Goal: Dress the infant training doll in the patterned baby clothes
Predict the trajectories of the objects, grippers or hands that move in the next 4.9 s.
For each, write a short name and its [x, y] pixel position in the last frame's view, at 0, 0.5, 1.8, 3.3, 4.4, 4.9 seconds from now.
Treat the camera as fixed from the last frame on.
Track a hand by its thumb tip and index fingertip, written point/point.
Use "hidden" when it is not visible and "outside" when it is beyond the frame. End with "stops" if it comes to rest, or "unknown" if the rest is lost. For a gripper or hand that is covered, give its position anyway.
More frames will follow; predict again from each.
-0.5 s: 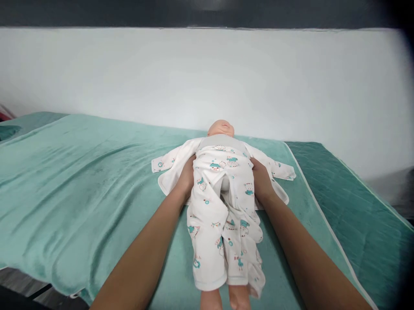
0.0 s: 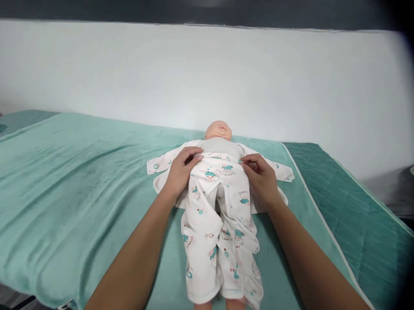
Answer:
patterned baby pants: [219, 215] [218, 218] [220, 204] [219, 210] [214, 225] [214, 217]
left hand: [202, 157]/[205, 153] [205, 161]/[204, 163] [205, 142]/[203, 143] [209, 297]/[210, 289] outside [171, 231]/[178, 225]
right hand: [242, 165]/[242, 161] [234, 168]/[237, 168] [232, 142]/[233, 147] [221, 169]/[223, 174] outside outside/[224, 294]

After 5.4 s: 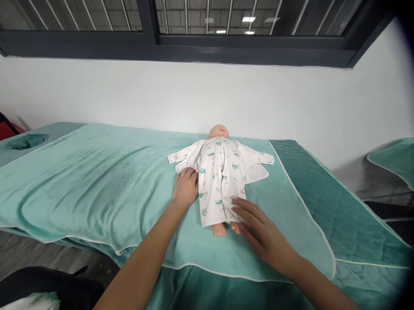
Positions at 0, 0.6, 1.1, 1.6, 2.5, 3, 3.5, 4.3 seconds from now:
patterned baby shirt: [190, 158] [190, 158] [190, 158] [190, 158] [192, 161] [188, 162] [190, 159] [219, 166]
left hand: [198, 180]/[201, 176] [199, 182]/[202, 178] [213, 190]/[216, 180] [216, 182]/[217, 176] [186, 169]/[187, 170] [181, 167]/[176, 169] [182, 154]/[183, 161] [218, 136]/[219, 139]
right hand: [243, 228]/[231, 211] [253, 233]/[249, 235] [238, 187]/[234, 182] [231, 185]/[228, 177] [258, 177]/[256, 176] [255, 160]/[258, 167] [235, 145]/[233, 149] [225, 132]/[225, 137]

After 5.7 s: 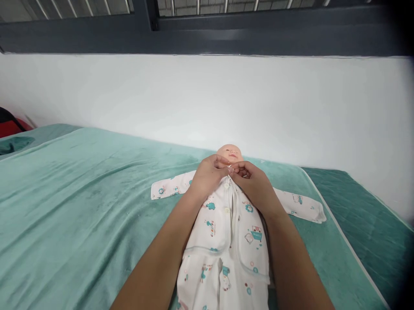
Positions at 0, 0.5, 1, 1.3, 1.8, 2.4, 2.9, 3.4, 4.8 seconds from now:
left hand: [235, 167]/[230, 163] [231, 174]/[231, 165] [230, 173]/[235, 168] [230, 171]/[238, 170] [228, 171]/[237, 171] [231, 169]/[231, 171] [229, 166]/[232, 168] [224, 180]/[233, 179] [232, 189]/[232, 194]
right hand: [231, 172]/[231, 170] [233, 175]/[233, 169] [236, 171]/[235, 170] [240, 166]/[238, 173] [240, 167]/[240, 179] [240, 167]/[239, 181] [237, 165]/[238, 182] [239, 184]/[231, 183] [239, 196]/[238, 194]

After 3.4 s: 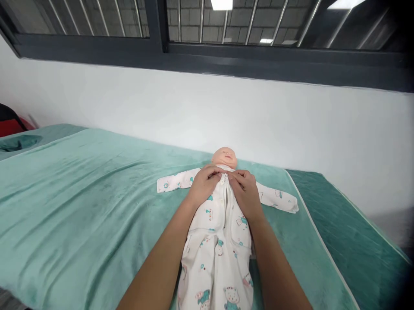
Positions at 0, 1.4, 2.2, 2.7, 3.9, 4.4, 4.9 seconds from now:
left hand: [220, 174]/[226, 174] [225, 180]/[225, 184] [228, 183]/[229, 190] [222, 185]/[224, 187] [225, 200]/[219, 202] [229, 200]/[223, 201] [226, 202]/[224, 203]
right hand: [231, 178]/[225, 177] [231, 185]/[231, 184] [224, 188]/[224, 186] [224, 192]/[225, 183] [232, 204]/[235, 213] [229, 199]/[231, 205] [228, 199]/[232, 206]

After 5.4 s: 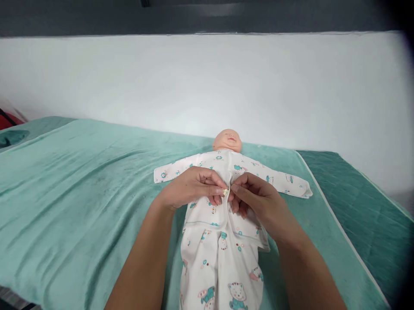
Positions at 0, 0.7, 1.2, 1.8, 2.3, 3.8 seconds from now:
left hand: [227, 191]/[227, 193] [231, 195]/[225, 196] [218, 196]/[225, 197] [216, 197]/[223, 192] [217, 196]/[222, 190] [203, 161]/[203, 162]
right hand: [232, 183]/[235, 195] [232, 182]/[235, 192] [229, 185]/[234, 194] [225, 188]/[232, 196] [226, 190]/[230, 196] [197, 217]/[193, 221]

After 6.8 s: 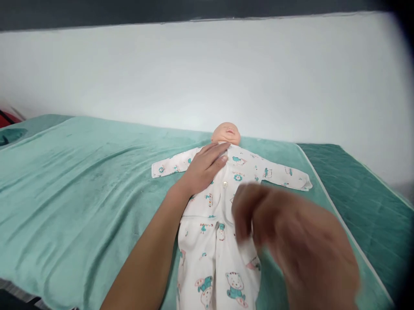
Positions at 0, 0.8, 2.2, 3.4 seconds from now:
patterned baby pants: [217, 261] [217, 261] [206, 291] [220, 306]
left hand: [226, 157]/[234, 145] [223, 159]/[232, 154] outside outside
right hand: [275, 194]/[254, 214] [232, 157]/[227, 146] outside outside

